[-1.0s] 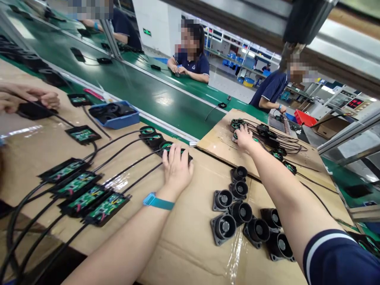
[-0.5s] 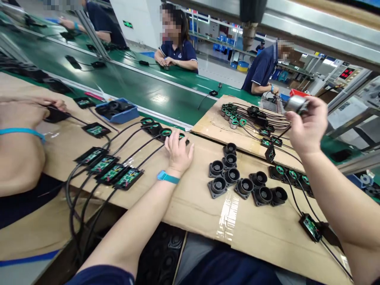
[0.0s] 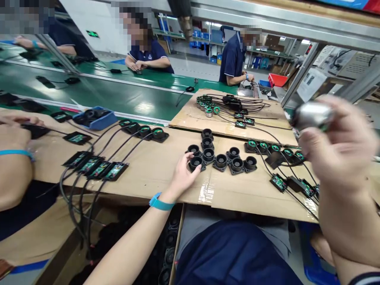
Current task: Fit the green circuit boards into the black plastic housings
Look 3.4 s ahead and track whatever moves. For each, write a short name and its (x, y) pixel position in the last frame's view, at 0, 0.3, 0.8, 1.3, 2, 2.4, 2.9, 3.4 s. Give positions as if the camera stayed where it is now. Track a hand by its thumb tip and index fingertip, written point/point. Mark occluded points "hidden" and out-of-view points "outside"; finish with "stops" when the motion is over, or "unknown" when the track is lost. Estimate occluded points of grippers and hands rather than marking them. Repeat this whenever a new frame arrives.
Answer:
round green circuit board on metal motor with cable: (313, 116) (242, 185) (236, 189) (231, 188) (229, 187) (231, 188) (230, 188) (221, 176)
black plastic housing: (196, 164) (203, 173) (213, 180) stops
left hand: (200, 165)/(194, 153) (212, 174)/(203, 168) (218, 183)/(212, 172) (219, 184)/(212, 173) (228, 203)/(227, 186) (228, 203)/(229, 186) (227, 205)/(226, 188) (219, 183)/(217, 172)
right hand: (305, 130)/(318, 103) (243, 190)/(238, 177) (234, 197)/(234, 180) (225, 196)/(232, 188) (231, 197)/(227, 185) (231, 195)/(229, 183) (229, 194)/(230, 183) (222, 182)/(225, 168)

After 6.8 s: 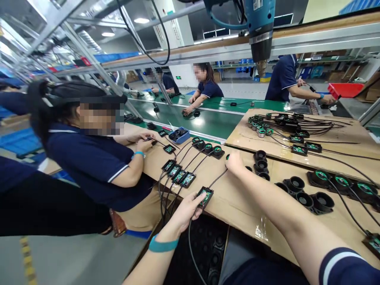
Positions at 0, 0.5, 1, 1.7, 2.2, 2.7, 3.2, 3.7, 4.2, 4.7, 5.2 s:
round green circuit board on metal motor with cable: (271, 132) (271, 132) (271, 132) (271, 132) (262, 129) (271, 125) outside (311, 225) (314, 226) stops
black plastic housing: (304, 202) (304, 202) (302, 200) (282, 185) (278, 185) (281, 186) (282, 192) (283, 210) (280, 207) stops
black plastic housing: (322, 203) (322, 203) (320, 201) (294, 188) stops
black plastic housing: (263, 180) (263, 180) (263, 181) (247, 177) stops
black plastic housing: (282, 190) (282, 190) (282, 190) (265, 181) (261, 178) stops
black plastic housing: (294, 185) (294, 185) (294, 185) (280, 172) stops
left hand: (208, 193)/(204, 196) (199, 186)/(192, 181) (275, 207)/(276, 180) (284, 193)/(286, 182) (282, 191)/(282, 190) (282, 191)/(282, 187) (288, 198)/(286, 187) (292, 220)/(289, 206) (314, 226)/(305, 216) (315, 225)/(312, 219) unknown
right hand: (227, 159)/(230, 154) (224, 158)/(226, 153) (305, 204)/(315, 184) (295, 174)/(299, 164) (262, 136)/(265, 133) (268, 129)/(271, 119) unknown

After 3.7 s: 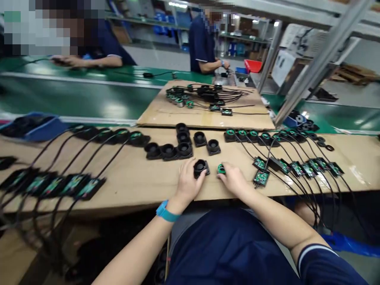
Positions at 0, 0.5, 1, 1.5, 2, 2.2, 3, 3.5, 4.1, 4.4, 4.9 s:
round green circuit board on metal motor with cable: (221, 169) (221, 169) (223, 169) (222, 169) (221, 168) (220, 159) (198, 166) (197, 168) (202, 161) (205, 162) (199, 168)
left hand: (204, 172)/(199, 162) (220, 169)/(219, 165) (221, 168)/(223, 165) unknown
right hand: (219, 175)/(220, 164) (223, 180)/(224, 168) (224, 175)/(228, 164) (221, 175)/(223, 164) (219, 171)/(220, 161) (216, 163)/(222, 153) (195, 171)/(198, 160) (196, 176)/(198, 163) (199, 170)/(199, 159) (198, 172)/(199, 161) (201, 173)/(202, 164)

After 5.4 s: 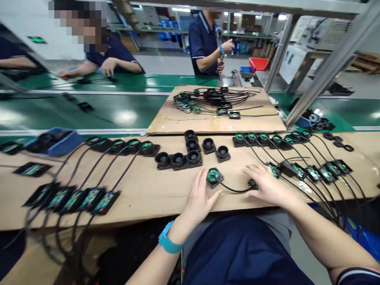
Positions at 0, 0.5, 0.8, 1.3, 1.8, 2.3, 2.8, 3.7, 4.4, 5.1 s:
round green circuit board on metal motor with cable: (214, 176) (237, 174) (251, 162) (232, 146) (234, 144) (234, 144) (229, 143) (235, 139) (232, 139) (232, 139)
black plastic housing: (214, 178) (233, 176) (247, 163) (232, 148) (234, 147) (234, 147) (229, 146) (236, 141) stops
black housing with green board and cabled controller: (251, 139) (251, 139) (251, 139) (252, 140) (251, 140) (250, 139) (262, 141) stops
black housing with green board and cabled controller: (287, 142) (287, 142) (287, 142) (287, 142) (287, 142) (287, 142) (287, 142) (296, 137) (300, 139) (304, 137)
black housing with green board and cabled controller: (296, 138) (296, 138) (296, 138) (296, 138) (296, 138) (296, 138) (296, 138) (296, 138) (310, 138) (319, 138)
black housing with green board and cabled controller: (306, 136) (306, 136) (306, 136) (306, 136) (306, 136) (306, 136) (306, 136) (306, 136) (317, 138) (328, 139)
left hand: (218, 188)/(209, 168) (231, 178)/(235, 169) (245, 167)/(247, 161) (230, 150)/(232, 141) (280, 185)/(280, 168) (269, 196)/(267, 179) (228, 149)/(236, 132) (238, 144)/(243, 133) stops
right hand: (244, 194)/(240, 171) (262, 215)/(261, 194) (272, 215)/(274, 198) (291, 178)/(292, 169) (292, 174)/(291, 172) (282, 174)/(283, 176) (274, 153)/(275, 144) (278, 134)/(277, 132) (302, 131)/(302, 136) (291, 134)/(299, 138)

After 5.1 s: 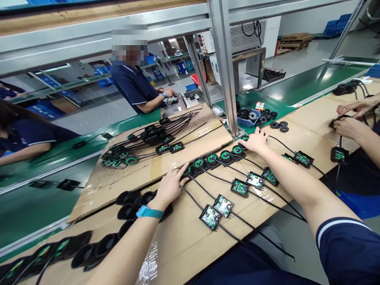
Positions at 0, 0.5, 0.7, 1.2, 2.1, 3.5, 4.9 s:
round green circuit board on metal motor with cable: (186, 169) (186, 169) (186, 169) (186, 169) (186, 169) (190, 171) (209, 163)
black plastic housing: (186, 172) (186, 172) (186, 172) (186, 172) (186, 172) (190, 173) (210, 166)
black housing with green board and cabled controller: (200, 165) (200, 165) (200, 165) (200, 165) (200, 165) (195, 168) (222, 155)
black housing with green board and cabled controller: (213, 160) (213, 160) (213, 160) (213, 160) (213, 160) (203, 163) (232, 149)
black housing with green board and cabled controller: (226, 157) (226, 157) (226, 157) (226, 157) (242, 145) stops
black housing with green board and cabled controller: (237, 152) (237, 152) (237, 152) (242, 148) (249, 141) (251, 139) (251, 139)
black housing with green board and cabled controller: (246, 142) (258, 137) (263, 134) stops
black housing with green board and cabled controller: (264, 133) (269, 131) (271, 130) stops
black housing with green board and cabled controller: (272, 130) (278, 127) (281, 126) stops
left hand: (188, 177)/(188, 163) (188, 177)/(188, 163) (188, 177)/(188, 163) (188, 177)/(188, 162) (188, 177)/(188, 162) (194, 173)/(194, 162) (217, 198)/(213, 178)
right hand: (239, 140)/(251, 138) (254, 134)/(263, 133) (259, 131)/(269, 130) (229, 159)/(229, 149) (245, 144)/(253, 136) (201, 169)/(206, 157) (241, 216)/(240, 190)

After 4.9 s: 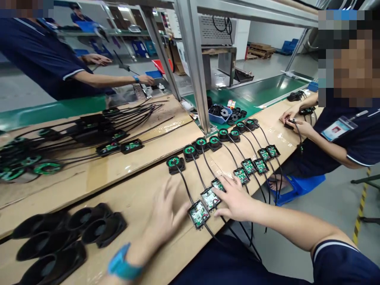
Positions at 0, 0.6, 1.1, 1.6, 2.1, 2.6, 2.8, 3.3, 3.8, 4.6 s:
round green circuit board on metal motor with cable: (175, 162) (171, 162) (172, 160) (167, 162) (156, 168) stops
black plastic housing: (176, 165) (173, 165) (173, 164) (169, 166) (155, 173) stops
round green circuit board on metal motor with cable: (47, 168) (47, 168) (47, 168) (47, 168) (47, 168) (47, 168) (27, 161) (42, 172) (151, 214) (143, 200)
black plastic housing: (104, 230) (104, 230) (104, 230) (104, 230) (93, 230) (120, 225) (128, 226) (124, 224) (118, 228) (108, 227)
black housing with green board and cabled controller: (191, 152) (187, 153) (188, 152) (184, 153) (181, 155) stops
black housing with green board and cabled controller: (202, 146) (198, 146) (199, 144) (194, 146) stops
left hand: (186, 199)/(180, 178) (220, 200)/(215, 184) (222, 199)/(213, 185) (227, 199)/(211, 181) (104, 230)/(100, 219) (121, 239)/(103, 220) (132, 239)/(115, 221) (125, 236)/(108, 223) (117, 240)/(100, 224) (110, 230)/(87, 225)
right hand: (212, 213)/(211, 187) (224, 190)/(219, 180) (229, 184)/(227, 176) (227, 193)/(227, 179) (219, 200)/(217, 188) (46, 185)/(31, 177) (35, 173)/(14, 169) (27, 189)/(2, 181) (141, 232)/(138, 219) (129, 216)/(131, 198)

